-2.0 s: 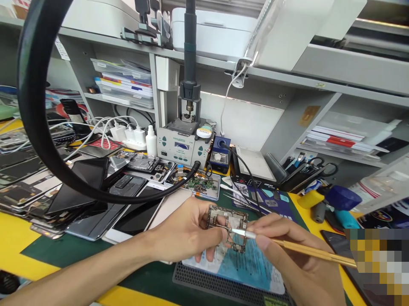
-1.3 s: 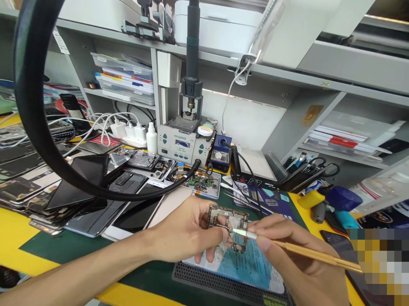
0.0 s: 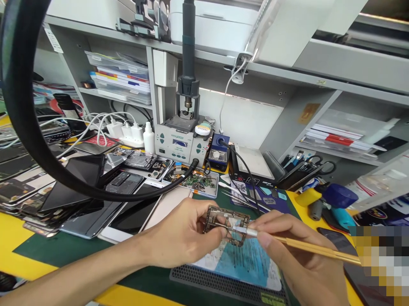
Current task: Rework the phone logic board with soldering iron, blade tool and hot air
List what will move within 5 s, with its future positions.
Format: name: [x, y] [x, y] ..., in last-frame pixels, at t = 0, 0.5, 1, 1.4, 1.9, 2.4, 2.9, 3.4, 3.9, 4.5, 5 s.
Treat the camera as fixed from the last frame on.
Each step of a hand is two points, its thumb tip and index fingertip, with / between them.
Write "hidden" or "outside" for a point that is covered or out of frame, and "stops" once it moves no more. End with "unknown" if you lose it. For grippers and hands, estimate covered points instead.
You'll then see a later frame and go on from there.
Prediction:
gold-handled blade tool: [297, 244] [297, 245] [298, 247] [295, 250] [298, 252] [298, 256] [300, 255] [310, 262] [307, 263] stops
left hand: [231, 234]/[223, 237] [229, 233]/[222, 240] [231, 235]/[222, 239] [229, 239]/[223, 243] [230, 239]/[226, 244] [230, 240]/[225, 243] [233, 242]/[227, 240] [237, 239]/[227, 240] [236, 247]/[226, 238] [234, 239]/[226, 237] [232, 243]/[228, 238]
right hand: [258, 229]/[259, 237] [257, 232]/[261, 240] [256, 235]/[259, 241] [255, 236]/[258, 243] [254, 238]/[257, 243] [253, 239]/[256, 247] [251, 238]/[254, 246] [259, 239]/[262, 246] [255, 242]/[259, 250] [255, 241]/[258, 249] [255, 240]/[258, 247]

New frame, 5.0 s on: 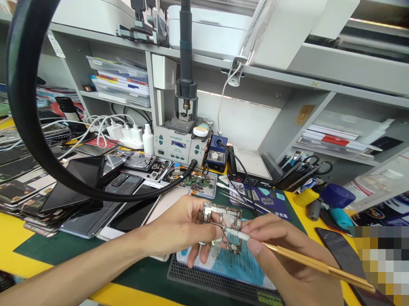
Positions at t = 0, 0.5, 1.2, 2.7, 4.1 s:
phone logic board: [222, 226] [222, 226] [217, 216] [205, 219] [204, 218]
gold-handled blade tool: [298, 258] [299, 259] [294, 239] [279, 208] [259, 211]
left hand: [228, 241]/[224, 236] [228, 241]/[225, 237] [229, 228]/[219, 227] [214, 213]/[209, 205] [199, 287]/[220, 269]
right hand: [249, 238]/[252, 245] [249, 239]/[251, 246] [255, 221]/[255, 225] [254, 208]/[255, 211] [243, 205]/[242, 220]

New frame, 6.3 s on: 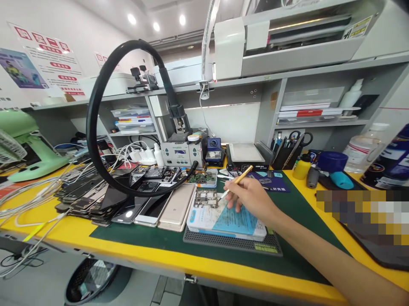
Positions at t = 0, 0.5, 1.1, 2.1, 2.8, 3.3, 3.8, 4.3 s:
gold-handled blade tool: [235, 183] [236, 182] [235, 184] [235, 184] [224, 228] [223, 236] [226, 249] [226, 239]
right hand: [222, 182]/[224, 192] [222, 180]/[222, 189] [223, 180]/[223, 190] [226, 184]/[226, 192] [219, 243]/[239, 245] [217, 250]/[223, 268] [218, 257]/[225, 273] [219, 249]/[223, 267]

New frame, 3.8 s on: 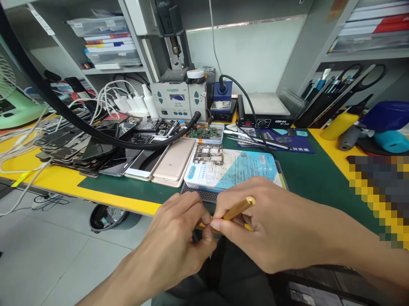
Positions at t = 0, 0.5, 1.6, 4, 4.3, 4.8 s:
gold-handled blade tool: [233, 212] [234, 201] [235, 171] [236, 166] [238, 170] [239, 178]
left hand: [204, 224]/[204, 236] [202, 225]/[207, 234] [197, 213]/[201, 223] [130, 227]/[128, 226] [206, 232]/[219, 221] [202, 239]/[214, 232]
right hand: [222, 220]/[230, 237] [224, 211]/[228, 231] [210, 178]/[230, 196] [209, 174]/[232, 200] [212, 179]/[228, 204] [218, 197]/[224, 204]

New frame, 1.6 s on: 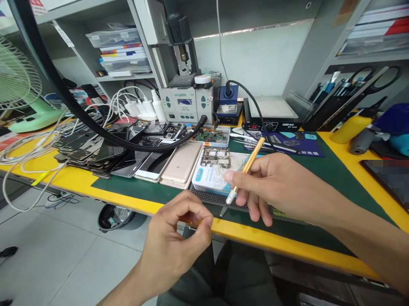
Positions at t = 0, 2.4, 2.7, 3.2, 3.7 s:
gold-handled blade tool: [244, 174] [245, 170] [248, 174] [249, 181] [250, 181]
left hand: [206, 216]/[210, 225] [141, 226]/[139, 226] [216, 234]/[228, 223] [213, 240]/[224, 234] [218, 237]/[225, 231]
right hand: [218, 181]/[239, 200] [218, 177]/[241, 203] [222, 182]/[238, 207] [228, 200]/[234, 207] [227, 196]/[234, 202]

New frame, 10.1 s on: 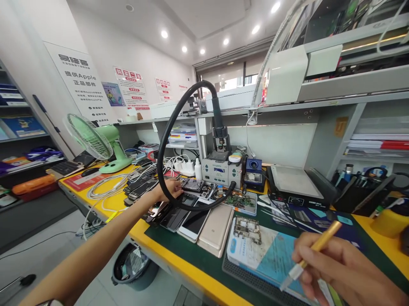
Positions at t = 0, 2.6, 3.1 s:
gold-handled blade tool: [311, 254] [160, 211] [159, 214]
right hand: [285, 241]/[288, 264] [145, 214]/[149, 213] [144, 217]/[147, 216]

